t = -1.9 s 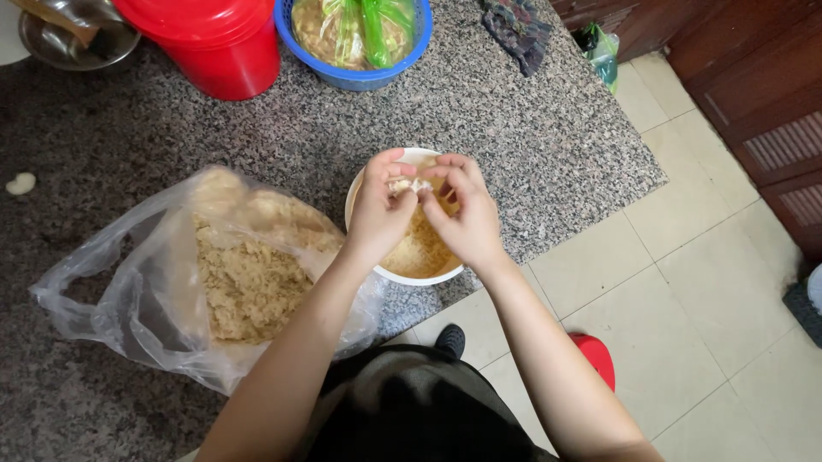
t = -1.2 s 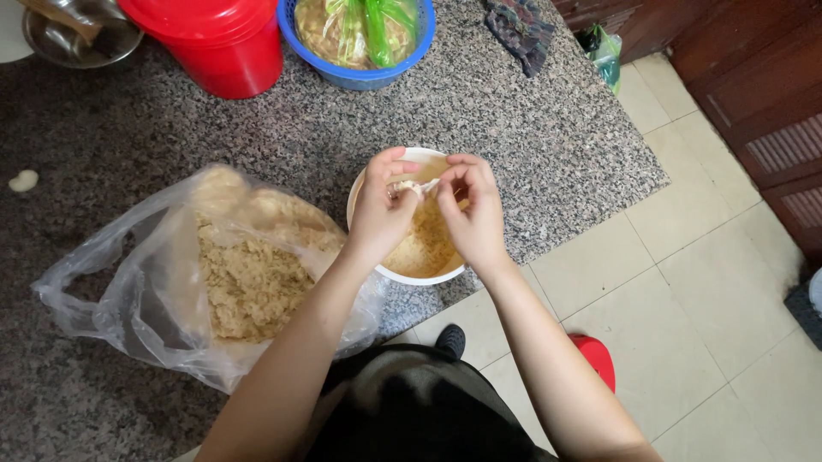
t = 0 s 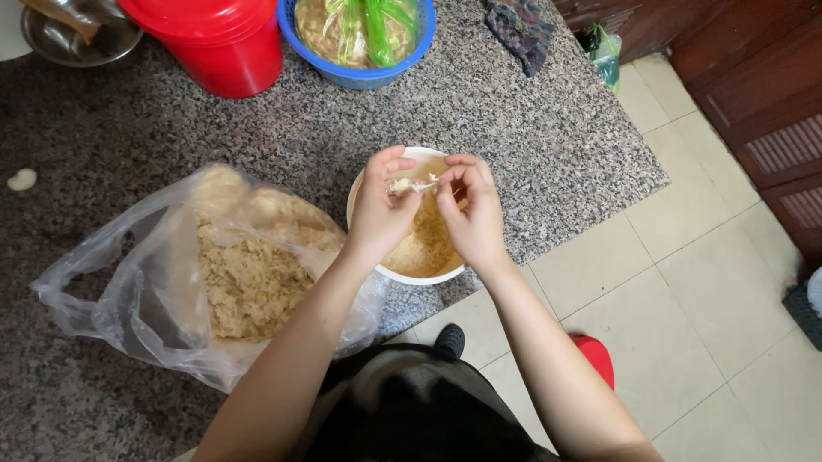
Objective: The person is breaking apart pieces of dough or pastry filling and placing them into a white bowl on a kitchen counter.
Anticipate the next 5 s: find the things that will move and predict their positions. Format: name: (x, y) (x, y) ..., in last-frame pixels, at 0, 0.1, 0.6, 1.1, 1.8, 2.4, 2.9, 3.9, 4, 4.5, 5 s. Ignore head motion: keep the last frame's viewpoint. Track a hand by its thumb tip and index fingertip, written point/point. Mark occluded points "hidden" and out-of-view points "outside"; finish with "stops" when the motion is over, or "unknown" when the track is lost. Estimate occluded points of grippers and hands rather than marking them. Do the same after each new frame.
left hand: (415, 193)/(402, 149) (415, 192)/(400, 150) (413, 184)/(396, 151) (410, 181)/(396, 151) (418, 184)/(400, 151) (422, 183)/(410, 156) (421, 180)/(409, 158) (420, 179)/(412, 162) (417, 178)/(410, 160) (427, 186)/(426, 182) (428, 192)/(423, 189)
right hand: (442, 185)/(446, 182) (444, 181)/(446, 181) (434, 192)/(436, 168) (423, 196)/(431, 176) (437, 187)/(438, 182) (440, 188)/(444, 177) (431, 199)/(435, 189) (448, 185)/(451, 183) (452, 180)/(454, 181) (439, 191)/(442, 186) (434, 193)/(438, 189)

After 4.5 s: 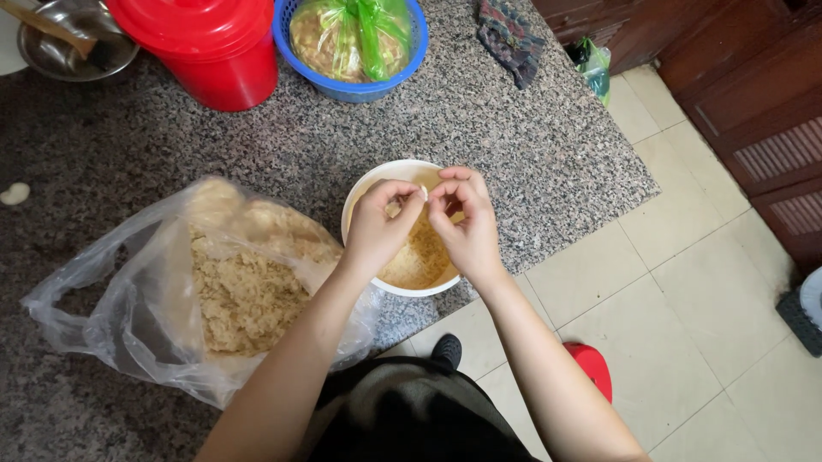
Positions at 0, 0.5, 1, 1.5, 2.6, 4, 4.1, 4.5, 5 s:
pale fibrous food clump: (406, 200) (403, 203) (395, 203) (402, 203) (404, 200) (418, 190) (415, 188) (418, 189) (423, 191)
left hand: (420, 197)/(419, 193) (421, 203)/(417, 200) (414, 195)/(416, 187) (390, 178)/(404, 172) (403, 204)/(402, 163) (415, 192)/(416, 189) (411, 191)/(413, 190) (417, 196)/(416, 192) (418, 197)/(416, 194)
right hand: (432, 202)/(435, 197) (428, 204)/(431, 200) (438, 200)/(439, 181) (430, 206)/(432, 187) (414, 211)/(421, 203) (432, 193)/(434, 195) (440, 189)/(440, 191) (428, 201)/(430, 195) (435, 199)/(437, 196)

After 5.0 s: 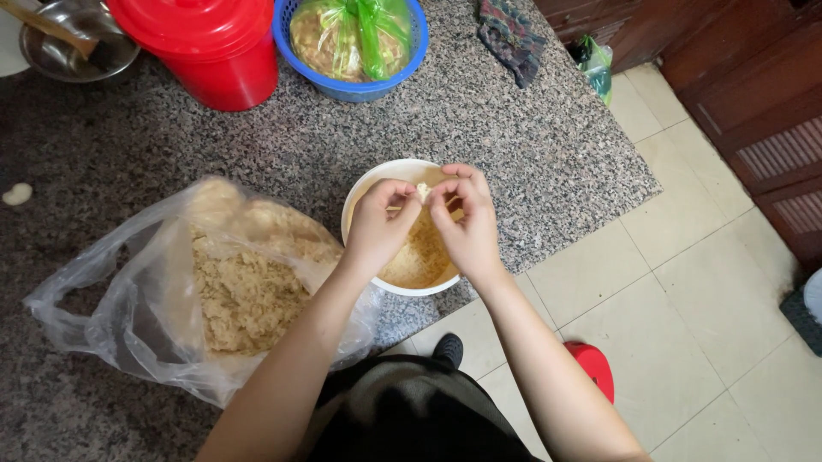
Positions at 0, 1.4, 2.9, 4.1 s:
left hand: (418, 198)/(416, 194) (419, 197)/(419, 193) (418, 196)/(416, 191) (409, 205)/(404, 181)

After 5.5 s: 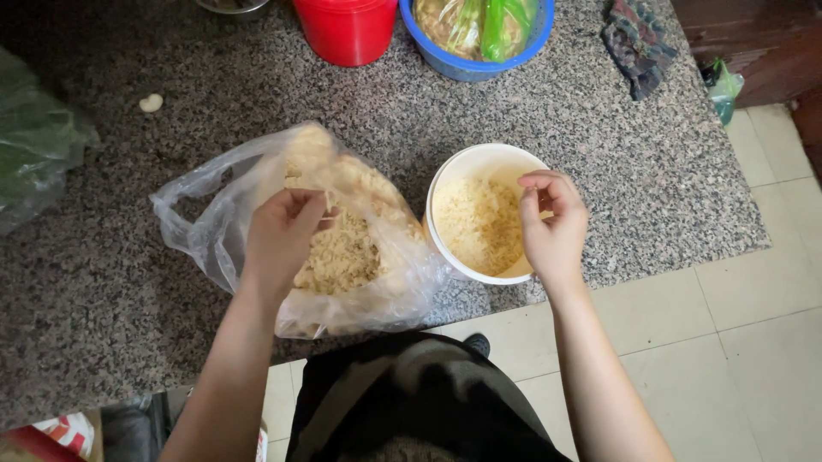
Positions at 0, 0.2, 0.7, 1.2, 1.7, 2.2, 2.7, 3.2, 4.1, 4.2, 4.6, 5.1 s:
small pale food shred: (327, 201) (399, 181) (516, 178) (512, 176) hidden hidden hidden hidden hidden hidden hidden hidden
pale fibrous food clump: hidden hidden hidden hidden hidden hidden (302, 223) (399, 181) (506, 179) (504, 178) (497, 167) (489, 167)
left hand: (321, 202)/(324, 206) (386, 182)/(396, 185) (510, 180)/(507, 176) (505, 177)/(505, 174) (516, 187)/(505, 168) (331, 223)/(326, 219) (315, 218)/(311, 213) (379, 183)/(384, 173) (504, 173)/(513, 161) (503, 179)/(514, 165) (498, 171)/(502, 159) (490, 167)/(494, 155)
right hand: (530, 191)/(523, 185) (525, 192)/(521, 188) (522, 190)/(525, 185) (517, 189)/(521, 188) (526, 186)/(536, 183) (525, 188)/(528, 189) (523, 190)/(528, 190) (524, 189)/(526, 189) (520, 187)/(523, 182) (521, 185)/(523, 181) (547, 177)/(547, 176) (515, 190)/(520, 174)

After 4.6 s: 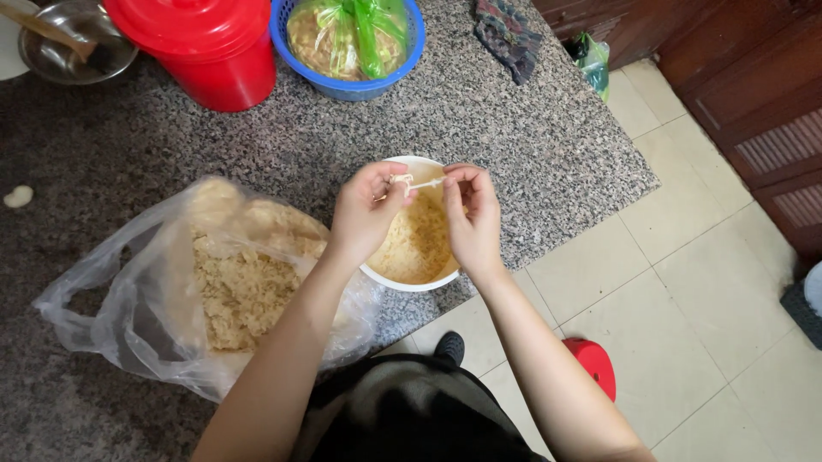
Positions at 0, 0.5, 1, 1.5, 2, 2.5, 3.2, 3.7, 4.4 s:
left hand: (404, 185)/(406, 172) (396, 183)/(396, 171) (392, 186)/(399, 174) (397, 194)/(401, 165) (401, 192)/(402, 165) (403, 192)/(402, 168) (409, 195)/(408, 191) (415, 199)/(410, 180) (403, 193)/(405, 178)
right hand: (449, 180)/(449, 179) (422, 200)/(423, 184) (442, 184)/(445, 186) (420, 199)/(423, 189) (434, 194)/(440, 191) (421, 199)/(424, 191) (429, 195)/(429, 189) stops

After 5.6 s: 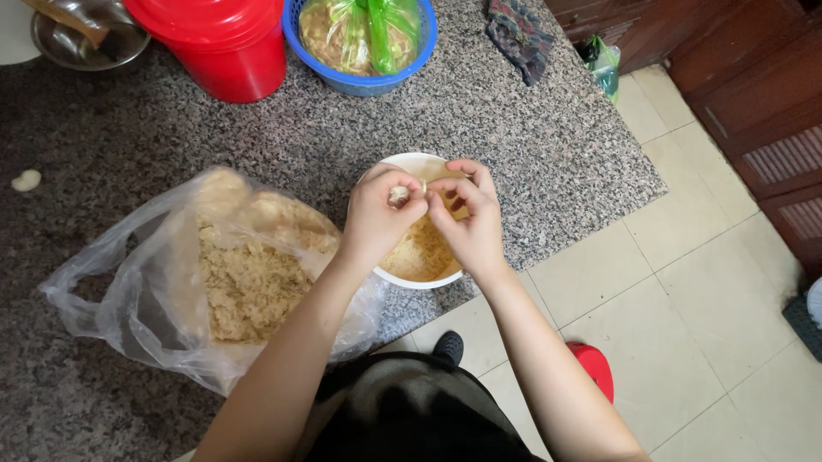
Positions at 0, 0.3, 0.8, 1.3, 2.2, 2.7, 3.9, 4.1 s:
pale fibrous food clump: (401, 194) (400, 194) (385, 187) (394, 192) (409, 184) (447, 184) (572, 165) (574, 177)
left hand: (422, 195)/(415, 190) (421, 196)/(416, 190) (405, 185)/(399, 181) (413, 190)/(414, 180) (413, 190)/(415, 168) (449, 188)/(450, 172) (580, 168)/(576, 151) (584, 176)/(581, 158)
right hand: (432, 199)/(433, 191) (442, 192)/(443, 190) (459, 181)/(462, 181) (435, 192)/(433, 186) (426, 200)/(430, 189) (473, 194)/(481, 193) (581, 175)/(593, 169) (585, 183)/(601, 169)

